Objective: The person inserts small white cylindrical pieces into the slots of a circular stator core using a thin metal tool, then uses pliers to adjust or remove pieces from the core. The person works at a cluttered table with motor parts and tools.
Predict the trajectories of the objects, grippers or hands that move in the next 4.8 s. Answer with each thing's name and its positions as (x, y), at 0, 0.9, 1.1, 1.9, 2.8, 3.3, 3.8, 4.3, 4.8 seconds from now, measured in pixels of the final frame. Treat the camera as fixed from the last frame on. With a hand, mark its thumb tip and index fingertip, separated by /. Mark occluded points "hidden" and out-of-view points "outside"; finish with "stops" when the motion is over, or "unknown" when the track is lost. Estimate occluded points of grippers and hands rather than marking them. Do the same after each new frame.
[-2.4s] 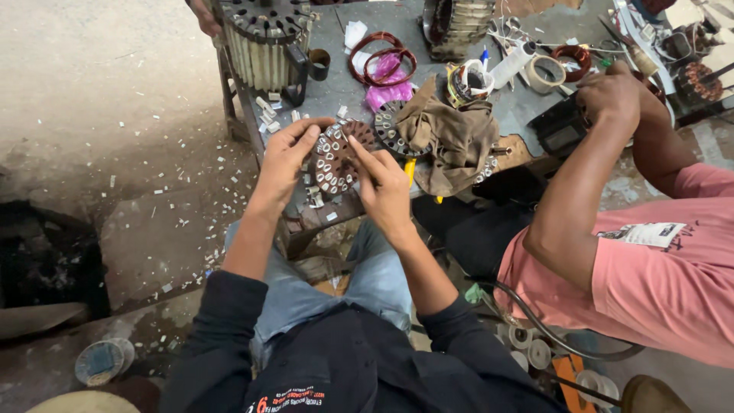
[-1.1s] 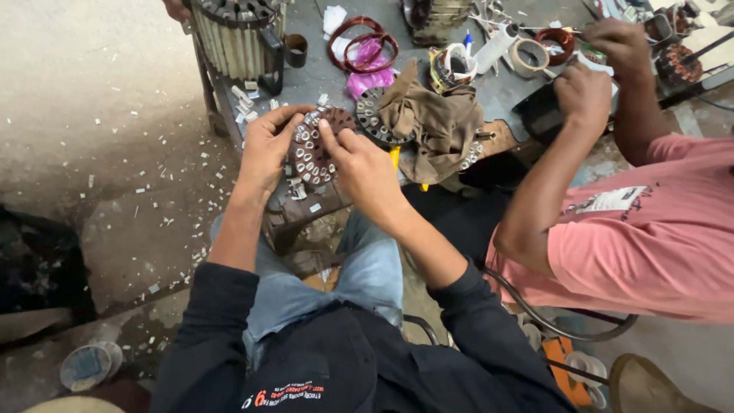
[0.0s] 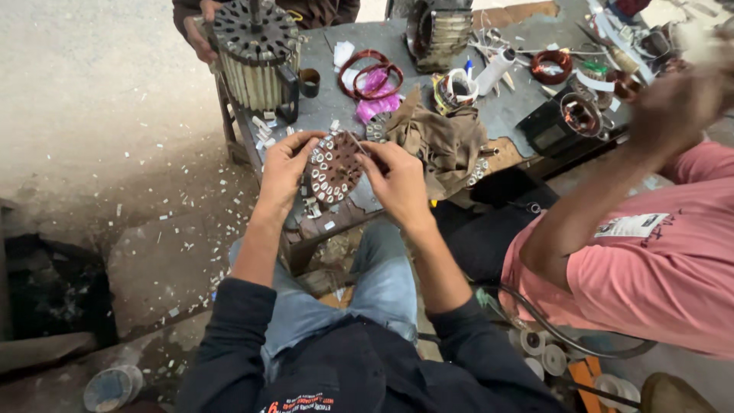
green-handled screwdriver: (362, 149) (347, 151) (383, 222) (385, 224) (344, 170) (339, 166) (355, 183) (372, 200) (374, 206)
left hand: (317, 142)/(325, 138) (314, 140)/(319, 136) (302, 140)/(292, 121) (328, 163)/(317, 139) (331, 158)/(308, 141) (330, 159)/(307, 143) (328, 162)/(316, 144) (332, 165)/(314, 147) (332, 161)/(317, 141)
right hand: (358, 157)/(362, 143) (350, 161)/(350, 155) (399, 177)/(379, 189) (393, 241)/(390, 215) (354, 185)/(342, 160) (360, 199)/(338, 161) (355, 199)/(337, 156) (377, 219)/(375, 189) (381, 227)/(378, 199)

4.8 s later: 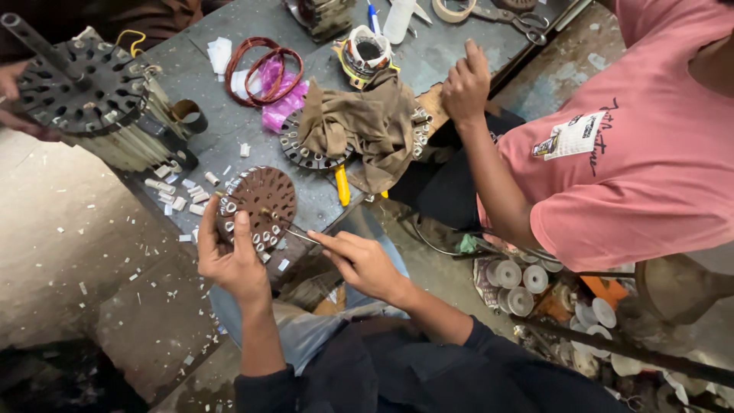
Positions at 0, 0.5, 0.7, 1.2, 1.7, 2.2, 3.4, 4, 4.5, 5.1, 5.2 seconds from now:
round brown slotted stator core with shaft: (256, 208) (255, 215) (252, 214) (249, 211) (246, 213) (238, 216) (256, 242) (259, 235) (253, 234) (256, 227) (257, 224)
green-handled screwdriver: (311, 239) (299, 238) (291, 230) (270, 209) (266, 207) (266, 208) (246, 226) (248, 226) (237, 223) (242, 224) (242, 217)
left hand: (241, 215)/(214, 199) (240, 218)/(214, 203) (242, 214)/(217, 202) (249, 214)/(219, 200) (250, 211)/(215, 200) (245, 212)/(215, 200) (212, 217)/(224, 196) (221, 214)/(221, 196) (214, 207)/(215, 190) (218, 200)/(218, 189) (221, 202)/(221, 191)
right hand: (328, 256)/(311, 231) (319, 249)/(300, 226) (322, 236)/(296, 218) (294, 220)/(267, 202) (298, 224)/(263, 205) (299, 221)/(258, 208) (301, 245)/(249, 222) (297, 251)/(249, 225) (290, 243)/(241, 217) (287, 243)/(235, 219) (292, 238)/(240, 215)

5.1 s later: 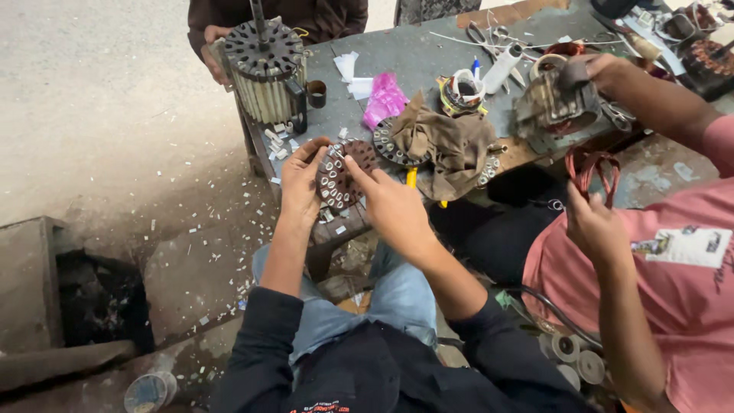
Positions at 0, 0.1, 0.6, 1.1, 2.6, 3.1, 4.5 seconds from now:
round brown slotted stator core with shaft: (346, 173) (348, 171) (347, 165) (348, 164) (359, 180) (363, 173) (357, 168)
green-handled screwdriver: (345, 159) (346, 155) (357, 159) (346, 155) (392, 194) (367, 182) (371, 203)
left hand: (324, 147)/(327, 140) (325, 150)/(328, 143) (324, 150)/(328, 142) (325, 150)/(330, 141) (308, 147)/(310, 136) (364, 181)/(341, 159) (354, 170)/(338, 158)
right hand: (368, 190)/(343, 152) (373, 188)/(346, 152) (375, 187)/(360, 155) (370, 190)/(347, 151) (400, 212)/(393, 185) (386, 203)/(369, 178) (382, 207)/(362, 174)

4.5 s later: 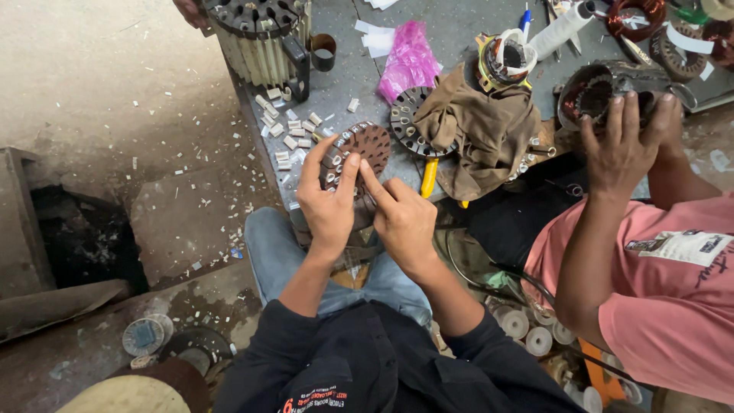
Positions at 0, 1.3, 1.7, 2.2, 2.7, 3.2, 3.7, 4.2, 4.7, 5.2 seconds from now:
round brown slotted stator core with shaft: (356, 155) (364, 155) (359, 150) (354, 155) (356, 155) (345, 147) (344, 144) (346, 146) (352, 150) (351, 156)
green-handled screwdriver: (369, 195) hidden hidden (330, 189) (400, 181) (394, 202) (377, 163) (387, 175) (412, 165) (376, 111)
left hand: (352, 156)/(334, 138) (330, 141)/(337, 130) (329, 135)/(334, 125) (321, 143)/(329, 134) (290, 148)/(282, 122) (325, 157)/(303, 123) (325, 147)/(311, 128) (329, 147)/(313, 130) (340, 149)/(326, 130) (345, 157)/(318, 135)
right hand: (382, 199)/(361, 162) (364, 167)/(375, 150) (367, 178)/(369, 150) (360, 185)/(348, 153) (380, 199)/(378, 179) (389, 232)/(384, 200) (371, 186)/(365, 157) (377, 193)/(370, 165) (415, 201)/(412, 164) (421, 189)/(449, 176)

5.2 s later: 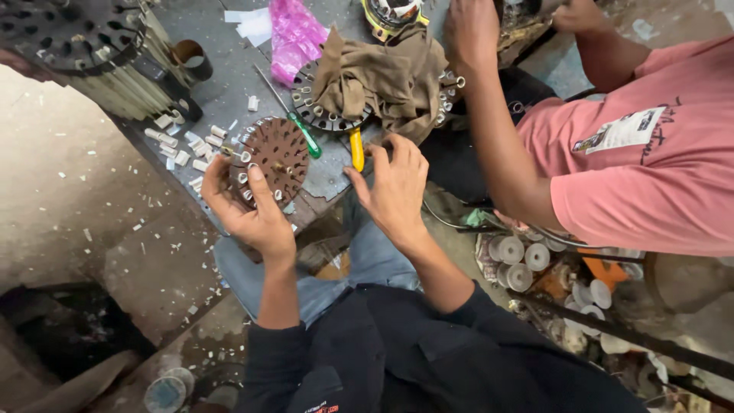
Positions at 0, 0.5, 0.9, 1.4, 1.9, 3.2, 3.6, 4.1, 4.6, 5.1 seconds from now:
round brown slotted stator core with shaft: (268, 164) (271, 156) (271, 156) (271, 156) (257, 149) (308, 180) (297, 185) (298, 190) (299, 192) (254, 180)
yellow-handled pliers: (357, 148) (349, 152) (370, 177) (401, 215) (381, 210) (363, 222) (365, 227) (362, 247) (377, 255) (377, 241)
left hand: (253, 171)/(216, 160) (347, 199)/(344, 183) (359, 200)/(359, 182) (414, 234)/(373, 186) (248, 157)/(195, 144) (300, 206)/(300, 169) (288, 210)/(244, 163) (245, 167)/(261, 162) (264, 175)/(273, 168) (260, 172)/(251, 165)
right hand: (349, 170)/(371, 148) (347, 179)/(369, 168) (397, 214)/(400, 210) (381, 249)/(393, 208) (357, 235)/(353, 212) (355, 248)/(350, 229) (357, 252)/(351, 235) (371, 263)/(350, 261) (384, 256)/(363, 262) (371, 256)/(359, 243)

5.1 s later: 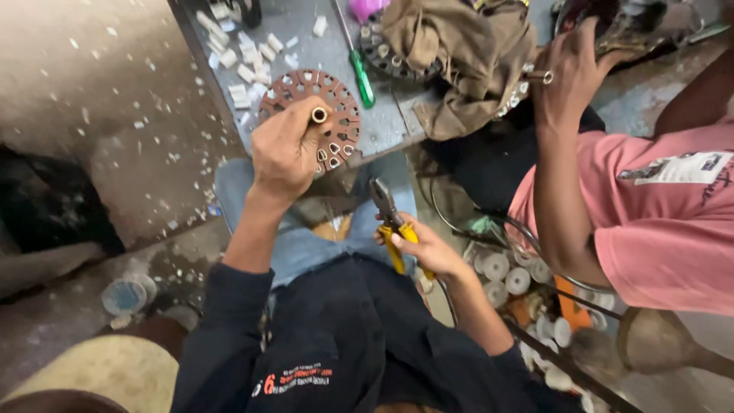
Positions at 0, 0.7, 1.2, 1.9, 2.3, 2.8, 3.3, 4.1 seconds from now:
yellow-handled pliers: (393, 225) (377, 212) (374, 231) (370, 212) (372, 210) (359, 233) (367, 221) (352, 209)
small white insulating sleeve: hidden (353, 156) (361, 190) hidden hidden hidden hidden hidden
left hand: (328, 114)/(323, 104) (348, 139)/(339, 125) (344, 140)/(338, 125) (346, 142)/(340, 130) (348, 145)/(340, 130) (345, 143)/(343, 130) stops
right hand: (391, 240)/(379, 222) (390, 220)/(361, 219) (366, 250)/(365, 235) (379, 222)/(349, 217) (383, 216)/(361, 219) (360, 246)/(355, 220) (379, 240)/(351, 224) (347, 228)/(347, 210)

